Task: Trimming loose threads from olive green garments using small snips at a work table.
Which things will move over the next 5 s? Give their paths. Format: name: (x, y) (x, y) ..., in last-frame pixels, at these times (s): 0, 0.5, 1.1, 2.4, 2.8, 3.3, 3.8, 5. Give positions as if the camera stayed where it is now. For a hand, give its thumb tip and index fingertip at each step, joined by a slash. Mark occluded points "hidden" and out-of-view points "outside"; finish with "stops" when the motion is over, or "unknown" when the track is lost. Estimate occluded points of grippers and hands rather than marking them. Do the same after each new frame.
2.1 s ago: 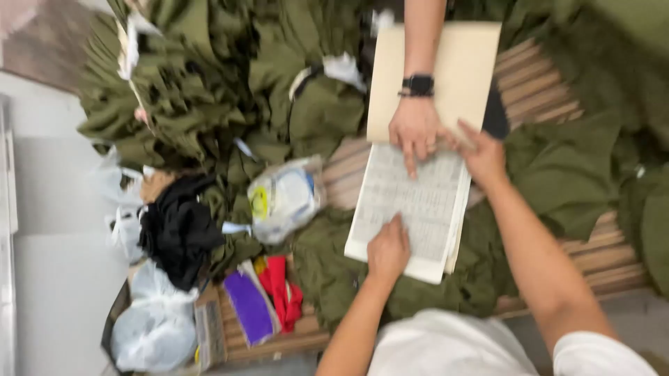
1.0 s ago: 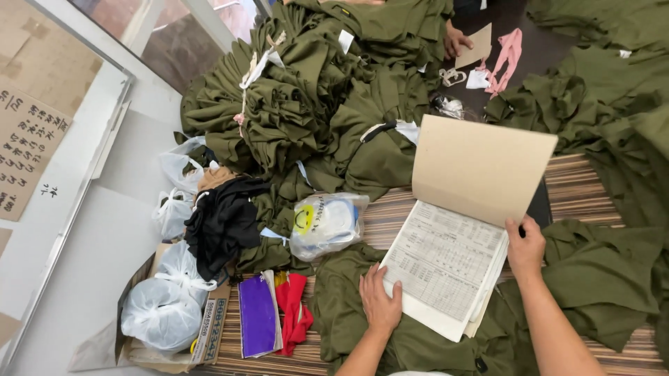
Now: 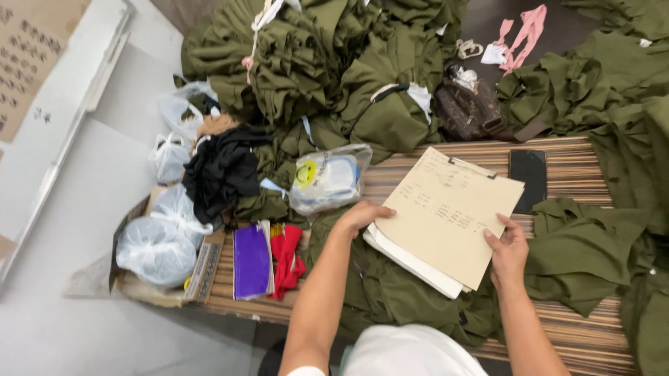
tan clipboard with papers: (445, 219) (415, 219) (157, 219) (166, 232) stops
small blue-handled thread snips: hidden hidden (354, 271) (354, 271) (350, 263) (364, 258) (376, 282) (381, 285)
olive green garment with white label: (402, 292) (402, 292) (402, 292) (402, 292) (402, 292) (384, 255) (388, 261) (392, 264)
left hand: (398, 212)/(383, 209) (335, 257)/(336, 240) (123, 267)/(127, 256) (351, 262)/(344, 265) (357, 264)/(348, 267) (381, 259)/(367, 244) (390, 288)/(386, 285) (386, 286)/(390, 287)
right hand: (484, 233)/(500, 215) (488, 281)/(528, 234) (420, 284)/(421, 270) unknown

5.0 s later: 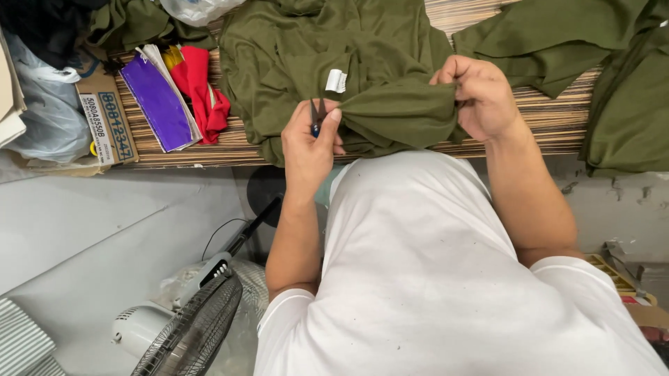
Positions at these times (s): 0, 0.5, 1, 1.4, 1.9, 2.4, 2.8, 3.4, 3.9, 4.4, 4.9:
small blue-handled thread snips: (317, 118) (364, 110) (393, 109) (417, 108) (414, 107) (405, 106) (402, 106) (397, 119) (392, 124) (387, 116) (377, 111)
left hand: (333, 112)/(338, 111) (389, 111)/(383, 109) (373, 110)/(374, 76) (410, 128)/(401, 90) (410, 127)/(400, 91) (406, 126)/(395, 91) (405, 124)/(390, 89) (404, 127)/(387, 93) (405, 125)/(392, 95) (405, 125)/(392, 95) (391, 119)/(383, 91)
right hand: (452, 97)/(447, 89) (425, 111)/(434, 93) (424, 87)/(412, 76) (424, 96)/(412, 84) (422, 100)/(408, 87) (416, 104)/(404, 89) (413, 107)/(402, 97) (405, 106)/(404, 104) (407, 106)/(397, 104) (404, 103)/(400, 104) (402, 107)/(403, 95)

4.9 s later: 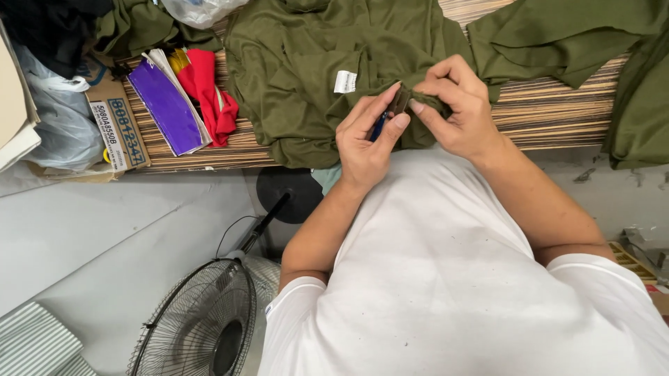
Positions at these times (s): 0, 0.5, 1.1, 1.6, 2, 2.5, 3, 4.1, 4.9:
small blue-handled thread snips: (390, 111) (389, 115) (389, 115) (356, 101) (385, 106) (382, 117) (372, 115) (401, 107) (369, 95)
left hand: (404, 115)/(395, 87) (400, 117)/(397, 96) (399, 117)/(396, 94) (369, 111)/(368, 84) (407, 97)/(403, 104) (402, 108)/(400, 119) (382, 98)/(390, 108) (395, 96)/(407, 90) (370, 88)/(369, 85)
right hand: (415, 102)/(415, 89) (414, 102)/(416, 97) (412, 97)/(415, 101) (425, 88)/(425, 94) (423, 92)/(425, 97) (409, 101)/(396, 92) (395, 103)/(393, 92) (408, 100)/(394, 84) (401, 101)/(404, 94)

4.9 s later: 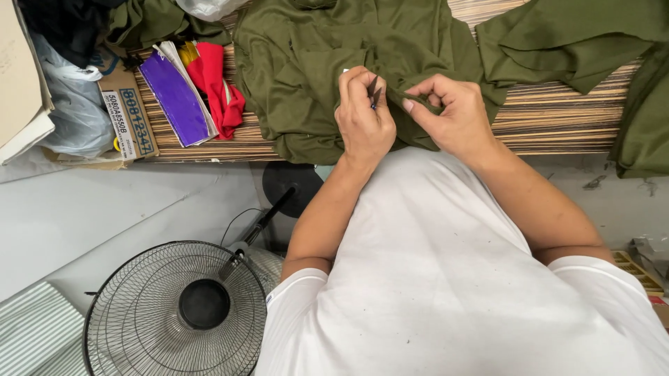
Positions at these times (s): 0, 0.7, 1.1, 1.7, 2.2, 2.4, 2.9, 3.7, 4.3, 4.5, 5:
small blue-handled thread snips: (374, 95) (348, 86) (360, 102) (332, 120) (335, 105) (359, 122) (414, 113) (415, 113) (412, 113) (404, 121) (399, 116)
olive green garment with white label: (353, 63) (350, 61) (352, 64) (356, 72) (355, 74) (355, 68) (353, 75) stops
left hand: (376, 88)/(374, 86) (371, 76)/(376, 83) (387, 96)/(385, 84) (360, 115)/(359, 119) (363, 97)/(355, 88) (383, 111)/(364, 79) (422, 121)/(411, 89) (425, 123)/(409, 90) (418, 122)/(407, 92) (417, 122)/(402, 95) (413, 102)/(409, 87)
right hand: (407, 103)/(409, 95) (387, 96)/(387, 82) (415, 97)/(402, 82) (496, 95)/(452, 87) (428, 99)/(426, 91) (435, 92)/(429, 80) (439, 91)/(427, 81) (435, 95)/(424, 85) (434, 92)/(422, 84) (434, 94)/(421, 85) (423, 105)/(413, 89)

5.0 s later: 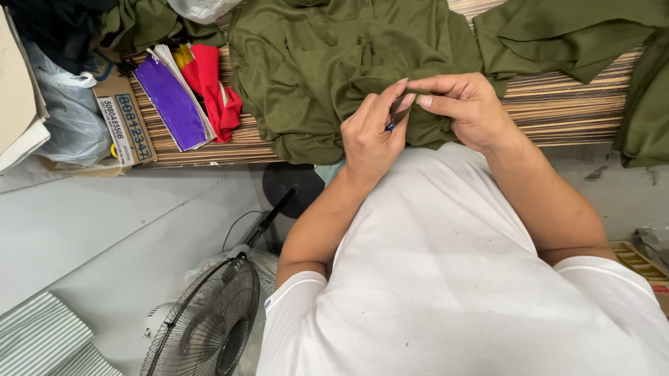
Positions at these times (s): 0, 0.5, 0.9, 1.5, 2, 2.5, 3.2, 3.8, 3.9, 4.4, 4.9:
small blue-handled thread snips: (396, 113) (381, 109) (384, 90) (316, 152) (344, 74) (378, 84) (449, 76) (440, 91) (422, 92) (444, 54) (438, 67)
olive green garment with white label: (348, 73) (349, 70) (350, 60) (385, 53) (367, 58) (351, 47) (353, 58) (370, 89) (387, 74) (428, 23) (421, 35)
left hand: (409, 98)/(405, 82) (394, 88)/(395, 81) (398, 81)/(396, 64) (336, 124)/(332, 122) (363, 56)/(360, 55) (414, 70)/(381, 31) (454, 91)/(448, 49) (439, 105)/(440, 72) (424, 105)/(422, 75) (450, 62)/(446, 37) (446, 74)/(449, 49)
right hand: (420, 101)/(409, 85) (413, 98)/(406, 85) (422, 98)/(409, 81) (530, 75)/(496, 68) (491, 70)/(476, 68) (480, 50)/(473, 43) (470, 64)/(458, 50) (448, 90)/(437, 76) (445, 93)/(431, 78) (471, 61)/(462, 46) (473, 68)/(465, 55)

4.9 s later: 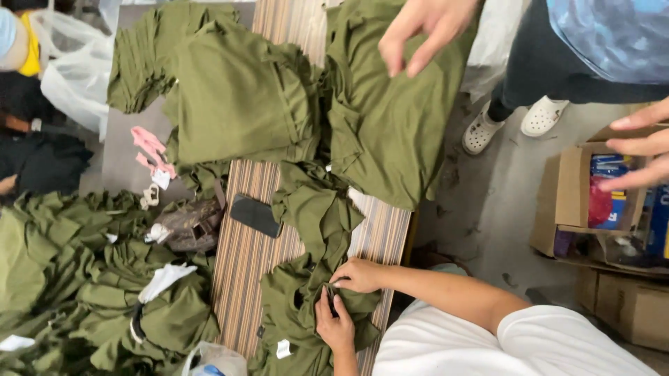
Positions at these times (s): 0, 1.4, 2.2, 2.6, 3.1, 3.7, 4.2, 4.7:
small blue-handled thread snips: (330, 299) (268, 310) (77, 202) (212, 238) (327, 268) (263, 366) (291, 339) (26, 313)
olive green garment with white label: (298, 319) (303, 358) (312, 319) (318, 309) (290, 346) (290, 363) (291, 375) (301, 345)
left hand: (336, 296)/(325, 286) (273, 308)/(267, 293) (85, 221)/(7, 214) (129, 181)/(47, 169) (341, 271)/(332, 264) (274, 349)/(279, 345) (292, 327)/(301, 330) (45, 314)/outside
right hand: (334, 285)/(328, 283) (330, 280)/(328, 277) (338, 274)/(334, 273) (346, 248)/(340, 250) (350, 238)/(343, 240) (321, 313)/(323, 311) (323, 299)/(326, 291) (313, 297)/(311, 296)

